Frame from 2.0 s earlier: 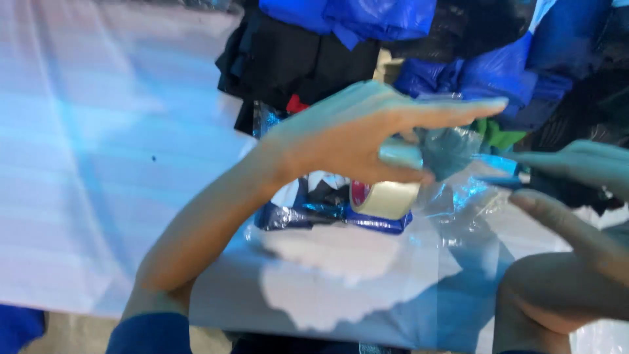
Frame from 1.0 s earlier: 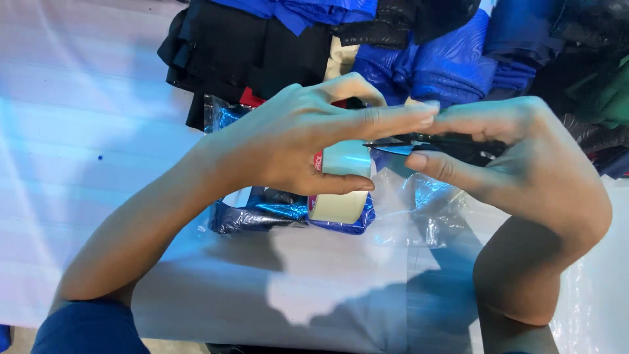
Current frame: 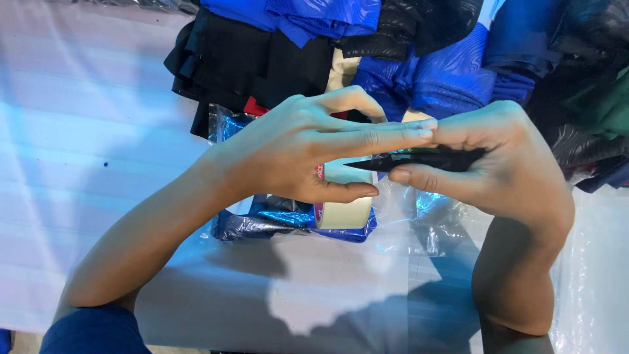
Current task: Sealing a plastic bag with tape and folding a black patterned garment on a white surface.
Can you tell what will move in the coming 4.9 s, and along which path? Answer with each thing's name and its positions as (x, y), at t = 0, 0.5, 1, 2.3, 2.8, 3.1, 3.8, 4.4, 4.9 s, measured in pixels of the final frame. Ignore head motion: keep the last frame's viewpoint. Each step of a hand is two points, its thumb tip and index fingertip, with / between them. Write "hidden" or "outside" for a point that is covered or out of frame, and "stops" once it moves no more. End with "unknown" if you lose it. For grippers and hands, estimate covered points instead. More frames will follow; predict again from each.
black and green thread snips: (423, 160) (423, 154) (426, 151) (511, 116) (579, 147) (545, 172) (504, 194) (504, 177) (522, 161)
left hand: (377, 189)/(415, 136) (372, 173)/(417, 126) (369, 166)/(419, 124) (362, 172)/(420, 109) (362, 167)/(401, 64) (358, 170)/(402, 75) (358, 170)/(400, 80) (365, 155)/(399, 76) (350, 161)/(392, 83)
right hand: (392, 178)/(403, 172) (393, 171)/(398, 158) (396, 167)/(392, 146) (410, 117)/(441, 122) (494, 160)/(532, 163) (495, 205)/(502, 188) (468, 213)/(474, 198) (479, 185)/(507, 164) (485, 175)/(527, 176)

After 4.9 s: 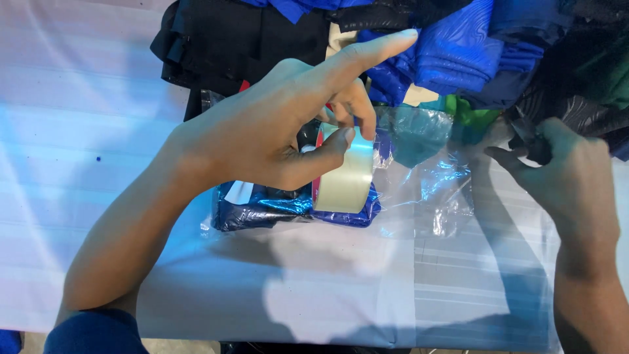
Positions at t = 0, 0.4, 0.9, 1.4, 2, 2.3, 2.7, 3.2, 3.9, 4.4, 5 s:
roll of clear packing tape: (344, 170) (348, 167) (348, 156) (351, 145) (357, 139) (361, 137) (359, 128) (372, 140) (375, 137) (370, 146) (364, 147)
black and green thread snips: (530, 137) (523, 113) (461, 99) (470, 80) (527, 64) (553, 76) (556, 103) (552, 65) (579, 78) (578, 82) (606, 59)
left hand: (354, 141)/(399, 49) (357, 135)/(396, 30) (364, 193)/(401, 34) (365, 164)/(383, 32) (365, 164)/(363, 119) (374, 145)/(349, 120) (374, 127)/(376, 90) (377, 171)/(400, 100) (383, 160)/(419, 117) (382, 177)/(429, 140) (374, 176)/(428, 117)
right hand: (492, 154)/(536, 152) (429, 172)/(506, 134) (388, 140)/(432, 120) (384, 112)/(417, 103) (404, 91)/(497, 81) (404, 102)/(507, 83) (424, 109)/(522, 85) (432, 73)/(525, 52) (428, 78)/(538, 77) (423, 78)/(552, 71) (558, 28)/(571, 20)

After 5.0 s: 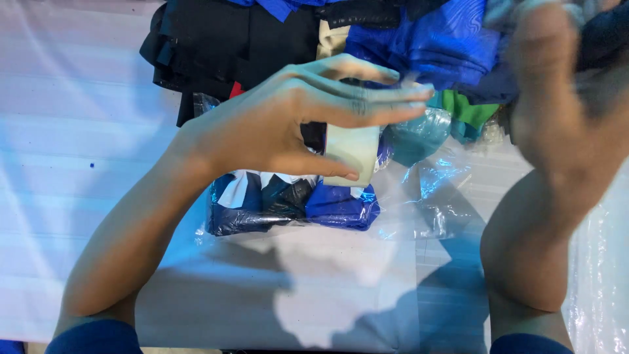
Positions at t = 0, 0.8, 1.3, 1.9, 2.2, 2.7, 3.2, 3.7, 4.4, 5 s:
roll of clear packing tape: (350, 146) (341, 131) (340, 137) (340, 135) stops
black and green thread snips: (599, 44) (444, 104) (423, 112) (411, 109) (411, 105) (410, 103) (399, 110) (391, 110) (387, 110) (408, 100)
left hand: (362, 176)/(413, 112) (349, 157)/(392, 67) (352, 164)/(393, 81) (353, 165)/(393, 77) (353, 162)/(392, 74) (351, 158)/(390, 69) (356, 160)/(393, 71) (355, 155)/(391, 71) (357, 159)/(393, 70) (355, 160)/(389, 42)
right hand: (547, 14)/(561, 5) (415, 133)/(427, 96) (391, 137)/(396, 97) (379, 130)/(383, 104) (378, 123)/(385, 104) (383, 125)/(378, 104) (369, 132)/(368, 109) (364, 130)/(384, 104) (361, 130)/(380, 105) (379, 118)/(410, 94)

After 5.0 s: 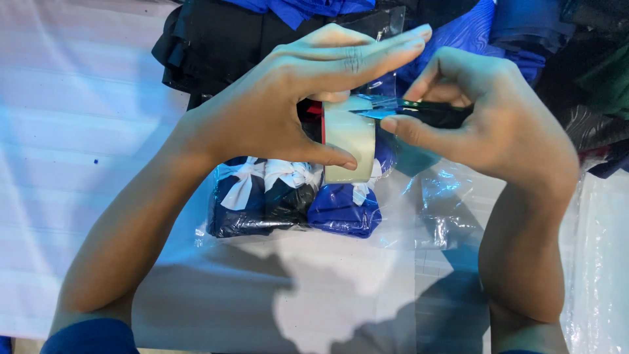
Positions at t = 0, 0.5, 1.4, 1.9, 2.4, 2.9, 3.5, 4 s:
black and green thread snips: (418, 111) (448, 128) (405, 141) (400, 133) (397, 119) (402, 119) stops
strip of clear tape: (381, 54) (367, 54) (371, 53) (373, 55) stops
left hand: (363, 168)/(405, 55) (357, 168)/(394, 36) (354, 186)/(395, 34) (358, 185)/(396, 27) (355, 184)/(392, 35) (355, 188)/(395, 26) (357, 185)/(392, 27) (357, 180)/(390, 30)
right hand: (389, 127)/(420, 105) (426, 154)/(429, 117) (379, 162)/(379, 150) (372, 155)/(379, 130) (374, 144)/(388, 109) (385, 140)/(390, 106) (379, 141)/(384, 107) (378, 144)/(380, 111)

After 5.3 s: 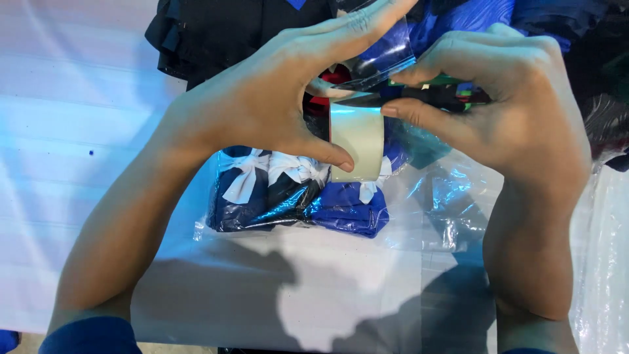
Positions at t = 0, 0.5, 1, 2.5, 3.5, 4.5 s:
black and green thread snips: (418, 98) (414, 108) (452, 90) (444, 118) (444, 124) (442, 133)
left hand: (365, 172)/(399, 12) (365, 170)/(403, 10) (361, 171)/(397, 17) (357, 167)/(391, 22) (356, 167)/(391, 30) (352, 169)/(388, 30)
right hand: (385, 116)/(410, 83) (387, 141)/(398, 102) (410, 101)/(442, 74) (409, 138)/(437, 109) (415, 142)/(441, 118) (417, 145)/(438, 123)

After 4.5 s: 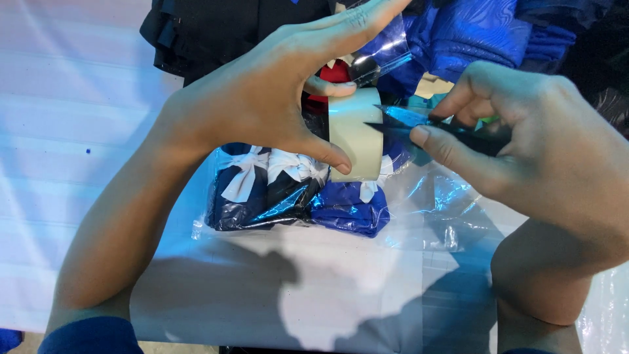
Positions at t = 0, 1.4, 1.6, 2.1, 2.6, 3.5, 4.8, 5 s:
roll of clear packing tape: (355, 135) (356, 134) (354, 135) (351, 132) (354, 132) (501, 187) (532, 193) (532, 193)
black and green thread snips: (444, 130) (439, 118) (445, 116) (448, 117) (461, 160) stops
clear plastic bag of bundled garments: (307, 173) (307, 173) (307, 173) (307, 173) (307, 173) (307, 173) (268, 228) (269, 224)
strip of clear tape: (377, 41) (379, 44) (377, 43) (375, 41) (375, 49) hidden (218, 100) (215, 96)
left hand: (352, 166)/(388, 23) (355, 166)/(391, 17) (355, 170)/(392, 15) (342, 168)/(378, 18) (349, 168)/(382, 23) (280, 211)/(297, 136) (266, 182)/(246, 98) (266, 175)/(243, 94)
right hand: (418, 142)/(440, 118) (419, 132)/(450, 96) (419, 133)/(454, 98) (447, 114)/(461, 107) (367, 170)/(370, 149) (470, 170)/(478, 133) (411, 181)/(424, 153) (402, 191)/(430, 155)

